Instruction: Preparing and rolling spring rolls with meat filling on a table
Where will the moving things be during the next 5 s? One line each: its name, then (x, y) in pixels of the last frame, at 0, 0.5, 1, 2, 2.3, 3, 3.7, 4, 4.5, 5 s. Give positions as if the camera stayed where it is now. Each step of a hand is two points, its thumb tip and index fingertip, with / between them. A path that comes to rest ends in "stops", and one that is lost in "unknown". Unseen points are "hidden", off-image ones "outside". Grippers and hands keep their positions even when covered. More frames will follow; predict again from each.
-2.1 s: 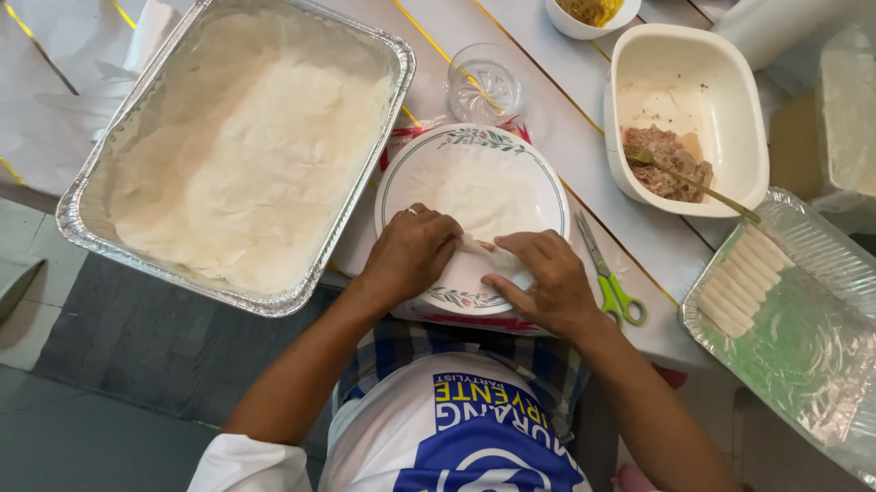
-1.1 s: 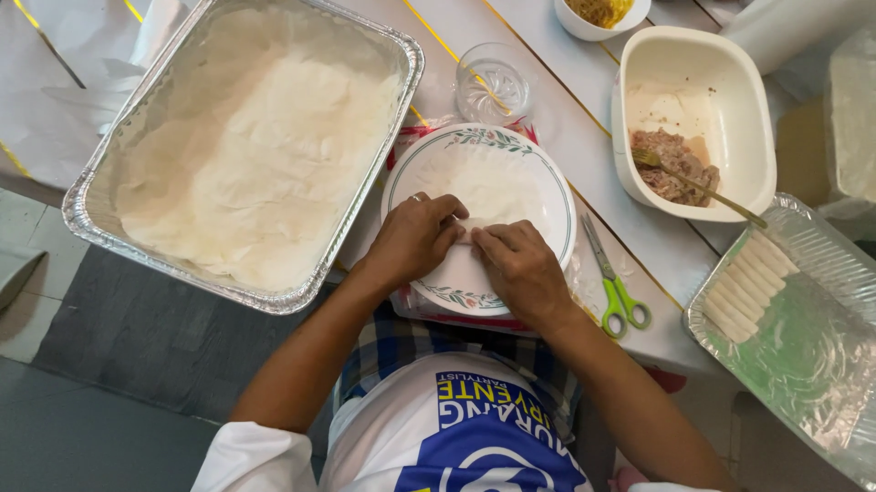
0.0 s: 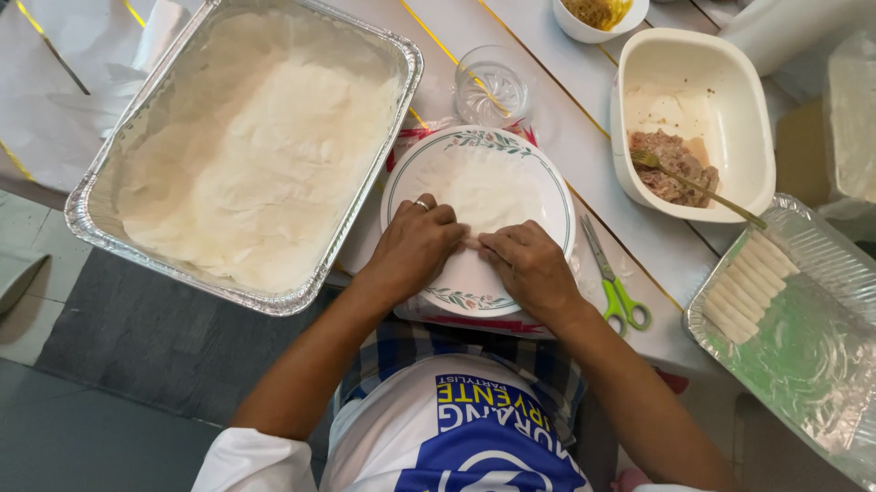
left hand: (465, 244)/(465, 236) (455, 243)/(457, 238) (457, 241)/(460, 237) (473, 250)/(479, 234) (490, 248)/(492, 245) stops
right hand: (485, 248)/(481, 237) (476, 247)/(478, 233) (473, 245)/(473, 236) (505, 262)/(500, 231) (507, 256)/(501, 238) (540, 225)/(545, 201) (516, 224)/(539, 178) (518, 234)/(524, 191) (510, 242)/(522, 193) (509, 247)/(524, 195)

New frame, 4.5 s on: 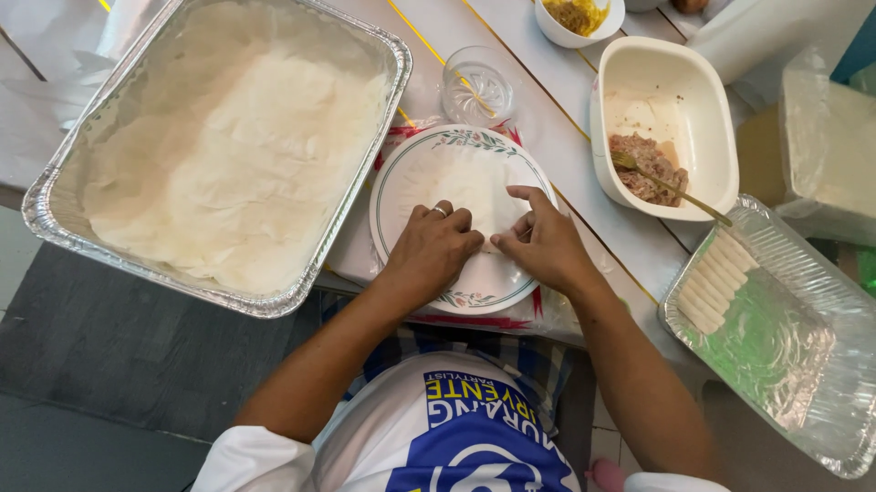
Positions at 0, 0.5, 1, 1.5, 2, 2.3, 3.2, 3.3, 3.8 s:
white spring roll wrapper with meat filling: (469, 202) (469, 202) (468, 202) (467, 202) (461, 198) (464, 197) (465, 199) (464, 200) (449, 198)
right hand: (501, 241)/(511, 192) (501, 245)/(514, 195) (499, 249)/(515, 201) (496, 244)/(513, 198) (490, 255)/(497, 215) (497, 250)/(490, 226) (493, 253)/(488, 226) (497, 240)/(482, 218) (480, 205)/(481, 183)

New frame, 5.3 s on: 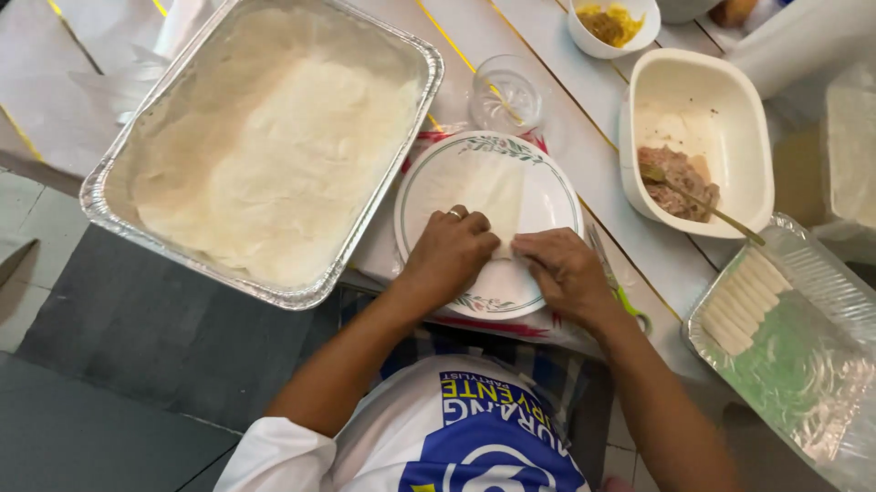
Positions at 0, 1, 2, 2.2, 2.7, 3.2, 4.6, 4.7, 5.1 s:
right hand: (529, 260)/(511, 247) (506, 216)/(514, 186) (505, 262)/(500, 248) (506, 258)/(501, 251) (512, 248)/(512, 233) (502, 129)/(517, 123) (502, 253)/(500, 249) stops

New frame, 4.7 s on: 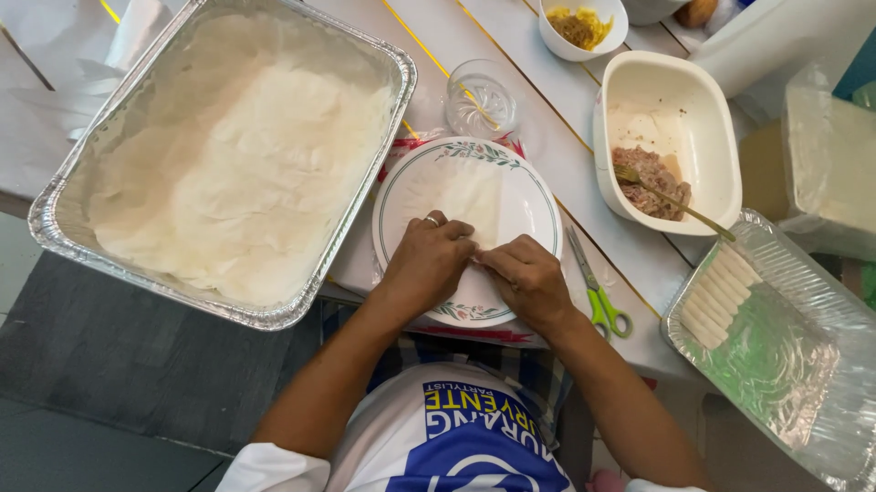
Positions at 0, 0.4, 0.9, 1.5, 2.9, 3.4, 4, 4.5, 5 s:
left hand: (470, 255)/(475, 253) (471, 255)/(474, 253) (470, 257)/(477, 254) (472, 257)/(475, 255) (471, 256)/(477, 250) (470, 256)/(476, 252) (468, 258)/(474, 253) (466, 260)/(476, 246) (424, 254)/(434, 237)
right hand: (484, 259)/(480, 258) (483, 261)/(479, 259) (475, 263)/(479, 256) (475, 266)/(484, 249) (482, 224)/(489, 183) (488, 250)/(484, 205) (478, 266)/(477, 263) (474, 268)/(475, 253) (462, 266)/(457, 247)

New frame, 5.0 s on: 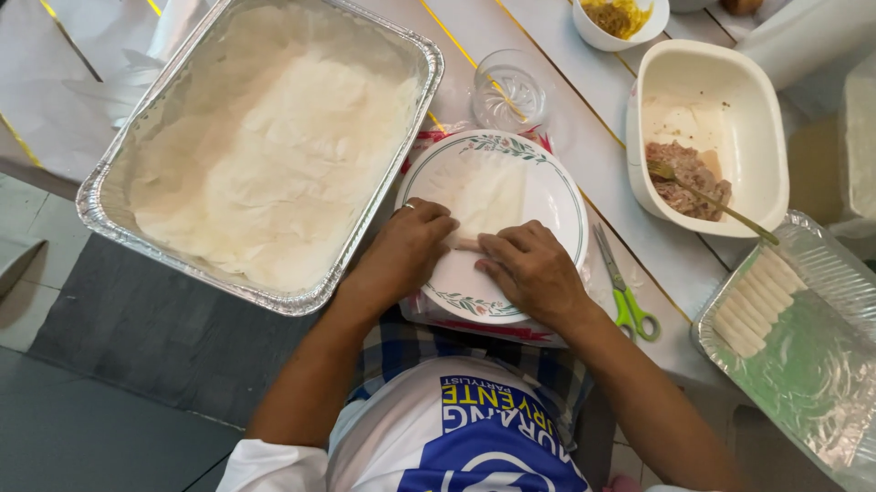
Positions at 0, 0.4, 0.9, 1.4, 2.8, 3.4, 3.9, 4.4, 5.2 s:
white spring roll wrapper with meat filling: (485, 205) (483, 204) (484, 205) (486, 206) (495, 208) (496, 207) (503, 206) (494, 209) (485, 205)
left hand: (444, 246)/(456, 229) (446, 247)/(443, 247) (443, 239)/(445, 240) (443, 244)/(446, 247) (448, 236)/(437, 187) (459, 237)/(455, 188) (467, 242)/(470, 196) (479, 261)/(489, 228) (485, 284)/(483, 239)
right hand: (483, 259)/(478, 240) (476, 253)/(467, 237) (476, 253)/(466, 238) (480, 253)/(466, 241) (481, 266)/(469, 238) (478, 270)/(468, 242) (486, 272)/(483, 232) (491, 215)/(503, 170) (489, 215)/(502, 170)

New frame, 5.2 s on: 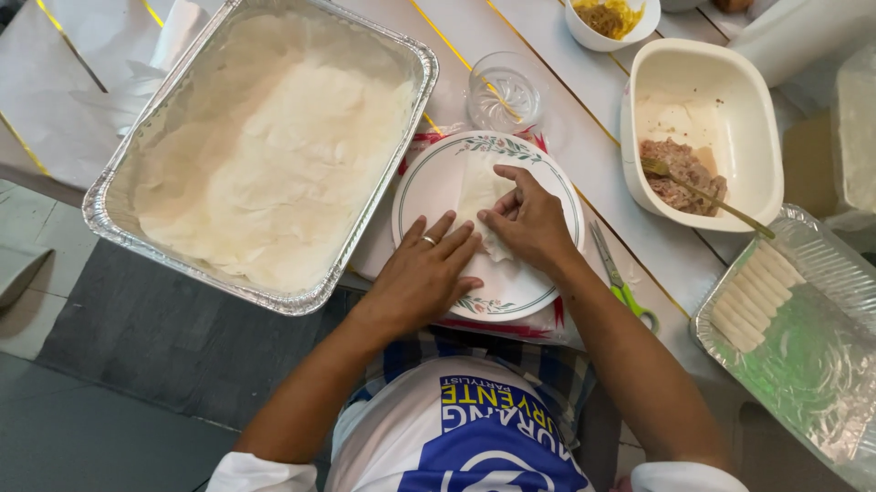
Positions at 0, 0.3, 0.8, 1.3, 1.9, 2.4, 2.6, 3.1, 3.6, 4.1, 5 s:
right hand: (487, 214)/(499, 169) (489, 217)/(504, 164) (534, 187)/(536, 155) (486, 200)/(482, 179) (481, 208)/(475, 166) (497, 118)/(505, 109) (495, 117)/(503, 109) (518, 158)/(513, 120) (482, 223)/(468, 160) (490, 237)/(475, 176) (485, 251)/(479, 194)

